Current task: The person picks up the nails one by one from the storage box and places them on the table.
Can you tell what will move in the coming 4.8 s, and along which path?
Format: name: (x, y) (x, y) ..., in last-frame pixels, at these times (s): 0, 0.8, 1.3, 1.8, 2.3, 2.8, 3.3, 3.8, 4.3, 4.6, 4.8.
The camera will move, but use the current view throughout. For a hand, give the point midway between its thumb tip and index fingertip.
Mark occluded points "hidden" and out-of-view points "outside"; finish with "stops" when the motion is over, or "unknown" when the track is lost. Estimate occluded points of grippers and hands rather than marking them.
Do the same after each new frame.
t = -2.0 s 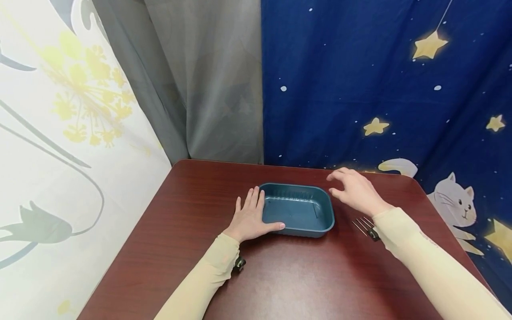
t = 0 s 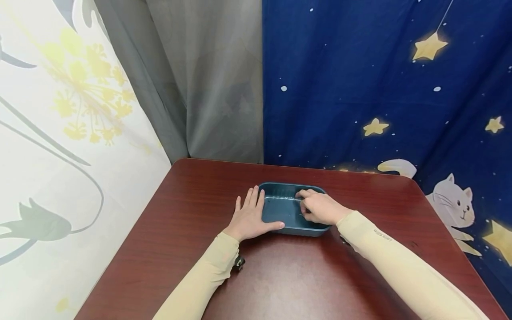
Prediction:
thin metal nail: (300, 201) (322, 199) (348, 197) (366, 207) (369, 215) (370, 218) (372, 220) (373, 222) stops
right hand: (300, 217) (321, 204) (349, 201) (369, 211) (370, 219) (369, 221) (354, 206) (324, 203) (316, 207) (314, 206) unknown

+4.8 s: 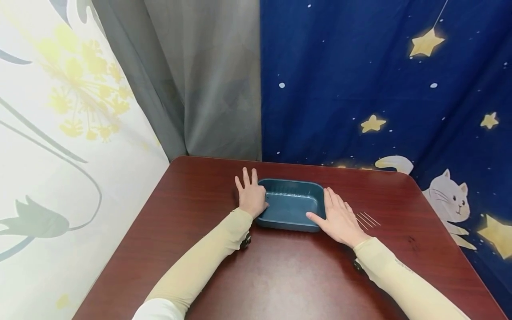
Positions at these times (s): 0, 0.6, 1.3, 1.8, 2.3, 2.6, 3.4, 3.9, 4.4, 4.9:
thin metal nail: hidden hidden hidden hidden (257, 184) (240, 184) (219, 204) (218, 204) hidden hidden
left hand: (262, 204) (261, 202) (265, 205) (267, 201) (248, 191) (231, 192) (209, 210) (209, 208) (229, 189) (273, 191)

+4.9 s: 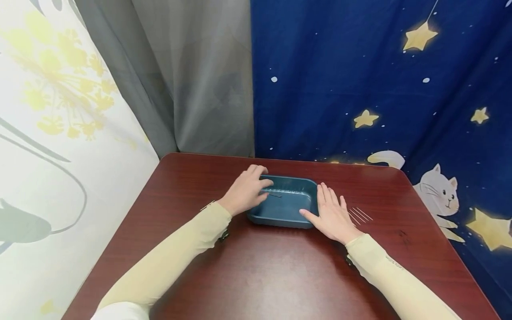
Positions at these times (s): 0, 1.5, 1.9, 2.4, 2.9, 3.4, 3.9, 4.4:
thin metal nail: (275, 193) hidden hidden hidden hidden (238, 194) (208, 196) (208, 196)
left hand: (266, 189) (269, 205) (270, 204) (271, 201) (256, 198) (228, 199) (204, 206) (202, 209)

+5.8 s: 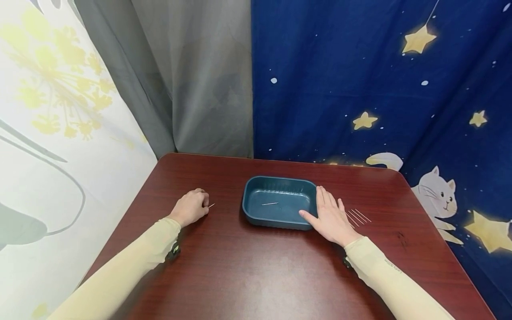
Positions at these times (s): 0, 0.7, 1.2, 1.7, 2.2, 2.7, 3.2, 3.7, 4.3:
thin metal nail: (270, 204) (270, 204) (270, 204) (273, 203) (273, 204) (274, 201) (273, 199) (260, 197) (232, 205)
left hand: (200, 209) (245, 183) (267, 200) (269, 206) (267, 206) (270, 206) (266, 203) (252, 200) (222, 211)

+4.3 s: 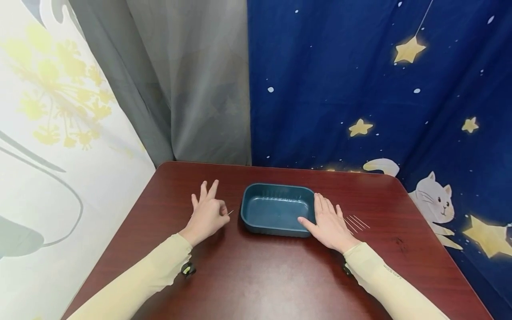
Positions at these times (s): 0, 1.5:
thin metal nail: (230, 212) (212, 226)
left hand: (220, 218) (202, 232)

